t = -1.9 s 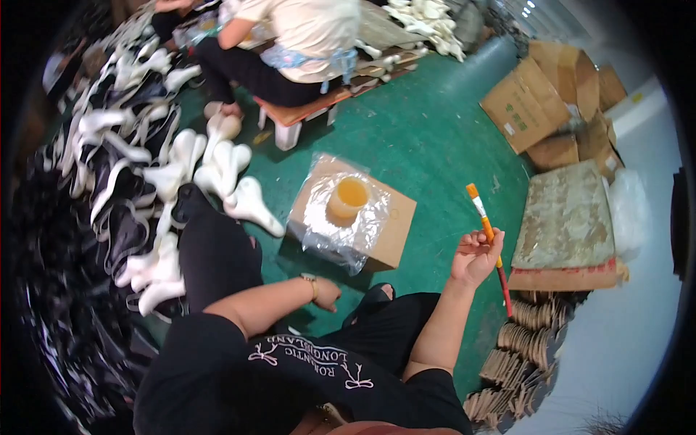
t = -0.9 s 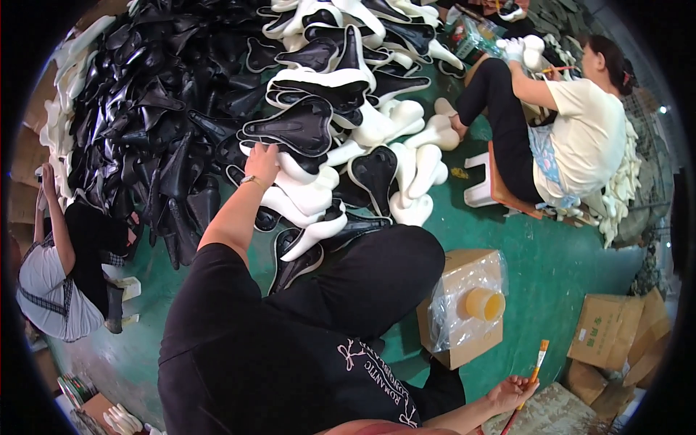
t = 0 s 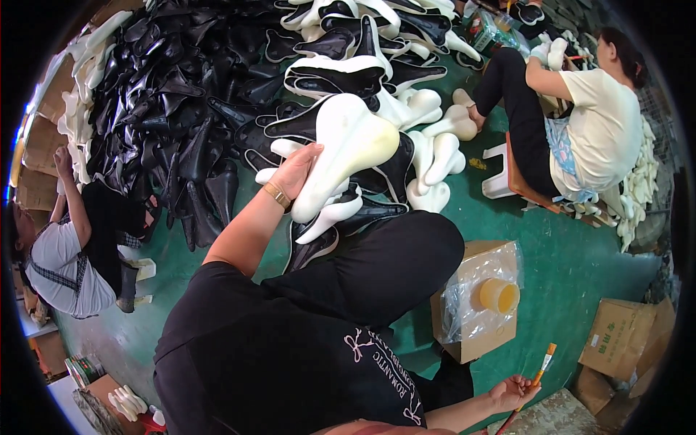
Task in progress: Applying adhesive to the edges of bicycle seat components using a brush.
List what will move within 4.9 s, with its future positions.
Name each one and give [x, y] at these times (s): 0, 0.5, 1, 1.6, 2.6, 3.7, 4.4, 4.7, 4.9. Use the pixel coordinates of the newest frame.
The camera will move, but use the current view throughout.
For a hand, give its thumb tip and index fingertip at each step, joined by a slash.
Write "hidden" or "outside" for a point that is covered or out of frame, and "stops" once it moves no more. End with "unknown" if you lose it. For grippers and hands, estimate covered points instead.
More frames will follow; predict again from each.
orange and red glue brush: [531, 389] [527, 393] [520, 398] [532, 388] [540, 369] [528, 349] [530, 348] [530, 353] [529, 356]
yellowish white foam bicycle saddle with black base: [346, 149] [370, 160] [389, 191] [516, 270] [539, 281] [509, 306] [512, 311] [508, 301] [511, 300]
left hand: [321, 146]/[335, 148] [361, 167]/[358, 148] [370, 210]/[375, 177] [459, 264]/[514, 211] [524, 236]/[509, 260] [499, 279]/[483, 292] [503, 283]/[486, 296] [499, 272]/[484, 285] [501, 268]/[489, 283]
right hand: [539, 390]/[537, 381] [539, 391]/[537, 383] [535, 393]/[535, 384] [545, 386]/[550, 362] [553, 361]/[551, 343] [528, 330]/[527, 326] [530, 331]/[532, 330] [525, 334]/[526, 335] [522, 335]/[525, 336]

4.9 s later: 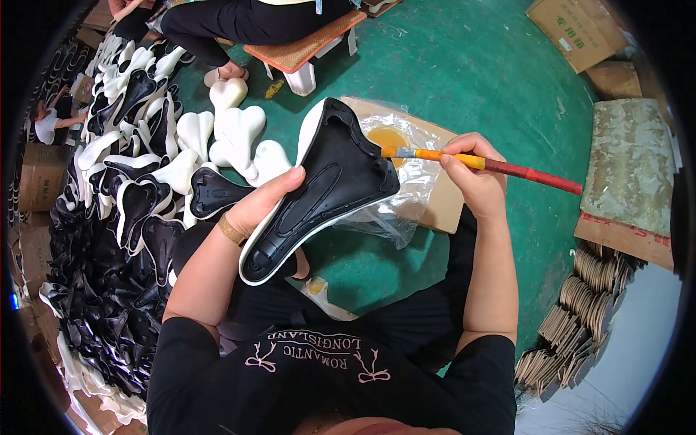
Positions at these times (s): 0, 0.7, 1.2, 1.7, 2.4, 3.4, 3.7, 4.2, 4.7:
orange and red glue brush: [482, 163] [477, 155] [474, 158] [481, 163] [484, 158] [459, 199] [472, 184] [452, 171] [467, 164]
yellowish white foam bicycle saddle with black base: [324, 185] [319, 172] [325, 170] [330, 156] [338, 143] [346, 133] [347, 133] [339, 131] [352, 121]
left hand: [299, 165]/[327, 179] [304, 173]/[316, 154] [310, 173]/[320, 150] [334, 203]/[320, 137] [346, 188]/[318, 120] [332, 138]/[327, 105] [334, 141]/[329, 106] [322, 111]/[324, 99] [341, 104]/[336, 88]
right hand: [442, 157]/[446, 154] [436, 143]/[441, 141] [438, 146]/[441, 145] [440, 155]/[442, 154] [447, 145]/[451, 143] [420, 180]/[424, 174] [431, 166]/[436, 161] [421, 164]/[425, 159] [439, 158]/[443, 151]

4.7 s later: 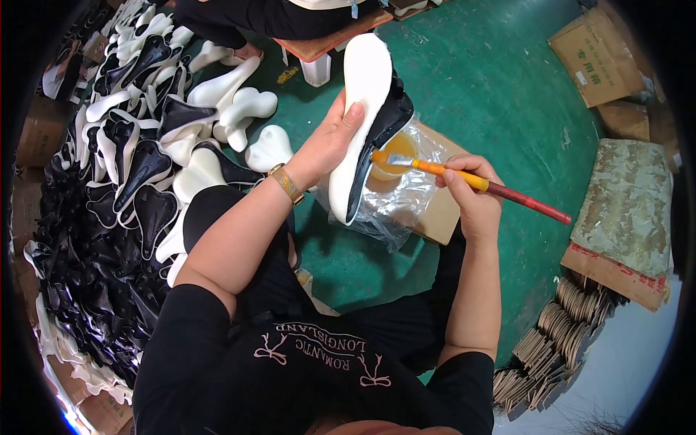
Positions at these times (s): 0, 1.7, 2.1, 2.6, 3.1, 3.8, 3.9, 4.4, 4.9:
orange and red glue brush: [473, 181] [473, 178] [488, 183] [486, 177] [484, 195] [470, 175] [489, 172] [489, 188] [487, 189]
yellowish white foam bicycle saddle with black base: [368, 120] [264, 113] [288, 161] [294, 194] [301, 191] [335, 182] stops
left hand: [361, 101]/[355, 85] [296, 139]/[299, 107] [307, 141]/[325, 118] [334, 156]/[348, 137] [341, 163]/[359, 143] [357, 164]/[373, 131] [357, 162]/[373, 130] [360, 169]/[379, 135] [360, 168]/[378, 132]
right hand: [448, 170]/[452, 165] [437, 165]/[442, 163] [458, 162]/[460, 161] [450, 165]/[452, 166] [449, 170]/[454, 166] [432, 162]/[436, 159] [453, 157]/[457, 156] [450, 175]/[456, 172] [448, 178]/[453, 176]

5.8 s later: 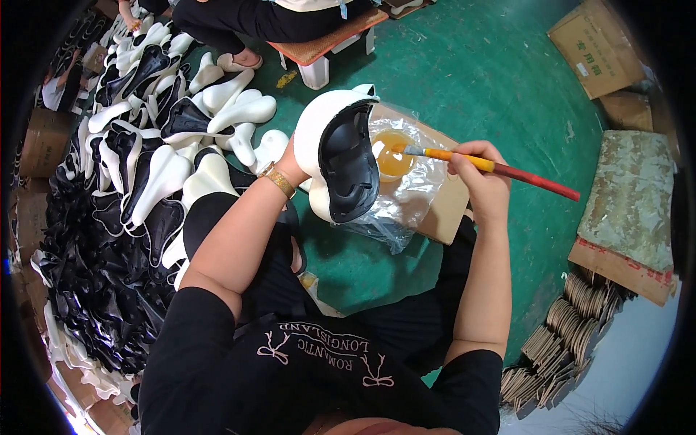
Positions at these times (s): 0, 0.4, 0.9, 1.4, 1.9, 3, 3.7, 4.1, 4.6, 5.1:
orange and red glue brush: [486, 164] [483, 170] [487, 215] [464, 213] [482, 208] [484, 177] [463, 198] [493, 197] [563, 215] [565, 206]
yellowish white foam bicycle saddle with black base: [339, 152] [351, 159] [349, 150] [334, 136] [330, 135] [270, 95] [335, 138] [335, 130] [400, 54] [497, 46]
left hand: [340, 137]/[347, 109] [363, 138]/[372, 103] [358, 128]/[359, 92] [342, 102]/[338, 74] [333, 100]/[331, 75] [279, 121]/[278, 86] [298, 153]/[306, 111] [294, 148]/[298, 109] [372, 85]/[365, 55] [303, 162]/[302, 147]
right hand: [452, 157]/[456, 154] [457, 166]/[462, 161] [444, 205]/[451, 200] [425, 218]/[432, 210] [444, 207]/[450, 200] [457, 162]/[461, 157] [432, 185]/[436, 175] [465, 177]/[471, 169] [548, 198]/[555, 193] [567, 204]/[569, 194]

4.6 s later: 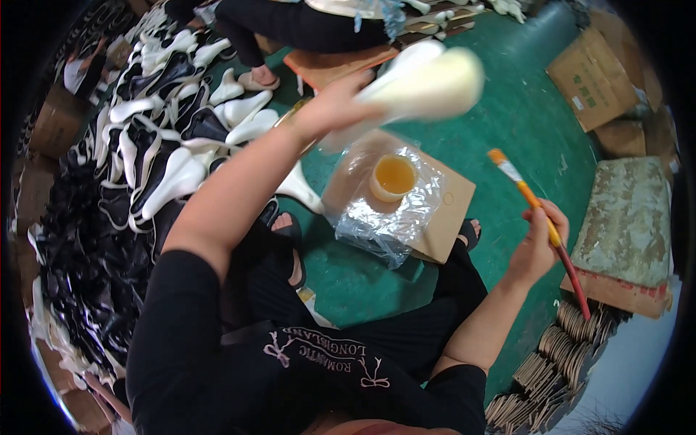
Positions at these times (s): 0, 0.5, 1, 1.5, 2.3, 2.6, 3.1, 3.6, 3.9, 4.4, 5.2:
orange and red glue brush: [547, 226] [551, 221] [530, 205] [487, 209] [482, 201] [482, 201] [483, 208] [492, 206] [489, 201] [485, 194] [449, 225]
yellowish white foam bicycle saddle with black base: [413, 89] [493, 85] stops
white foam bicycle saddle with black base: [297, 185] [297, 185] [273, 136] [210, 109] [347, 194] [354, 193] [355, 186] [366, 178] [375, 164] [377, 155] [376, 143]
left hand: [388, 113]/[384, 88] [315, 181]/[315, 168] [313, 195]/[302, 188] [173, 137]/[242, 110] [344, 183]/[355, 209] [350, 186]/[361, 210] [339, 179]/[354, 198] [351, 215]/[364, 170] [359, 215]/[363, 156] [359, 211]/[360, 150] [373, 156]/[367, 139]
right hand: [533, 212]/[539, 208] [552, 219]/[554, 211] [526, 198]/[527, 191] [465, 194]/[466, 186] [463, 186]/[464, 184] [459, 186]/[461, 183] [457, 198]/[459, 197] [461, 198]/[462, 197] [456, 188]/[458, 187] [461, 183]/[463, 181] [412, 215]/[414, 210]

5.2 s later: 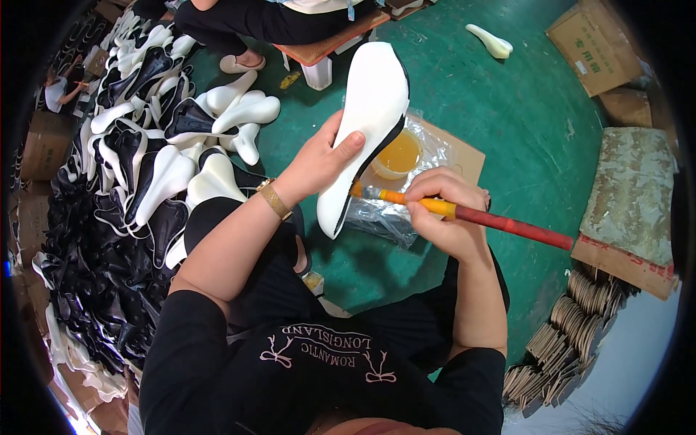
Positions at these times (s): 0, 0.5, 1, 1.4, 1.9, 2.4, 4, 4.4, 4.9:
orange and red glue brush: [461, 212] [470, 212] [455, 240] [480, 204] [478, 168] [493, 176] [487, 167] [499, 168] [488, 194]
white foam bicycle saddle with black base: [368, 125] [374, 129] [359, 115] [346, 109] [278, 146] [296, 174] [292, 158] [320, 181] [335, 184]
left hand: [366, 136]/[358, 113] [372, 144]/[364, 111] [347, 109]/[354, 107] [339, 113]/[341, 95] [320, 159]/[332, 127] [333, 152]/[361, 132] [343, 133]/[362, 119] [351, 149]/[359, 119] [366, 157]/[380, 127]
right hand: [418, 201]/[420, 196] [432, 187]/[434, 182] [409, 224]/[409, 218] [441, 187]/[446, 182] [446, 156]/[449, 154] [454, 157]/[458, 156] [453, 156]/[455, 153] [470, 155]/[474, 152] [457, 188]/[461, 184]

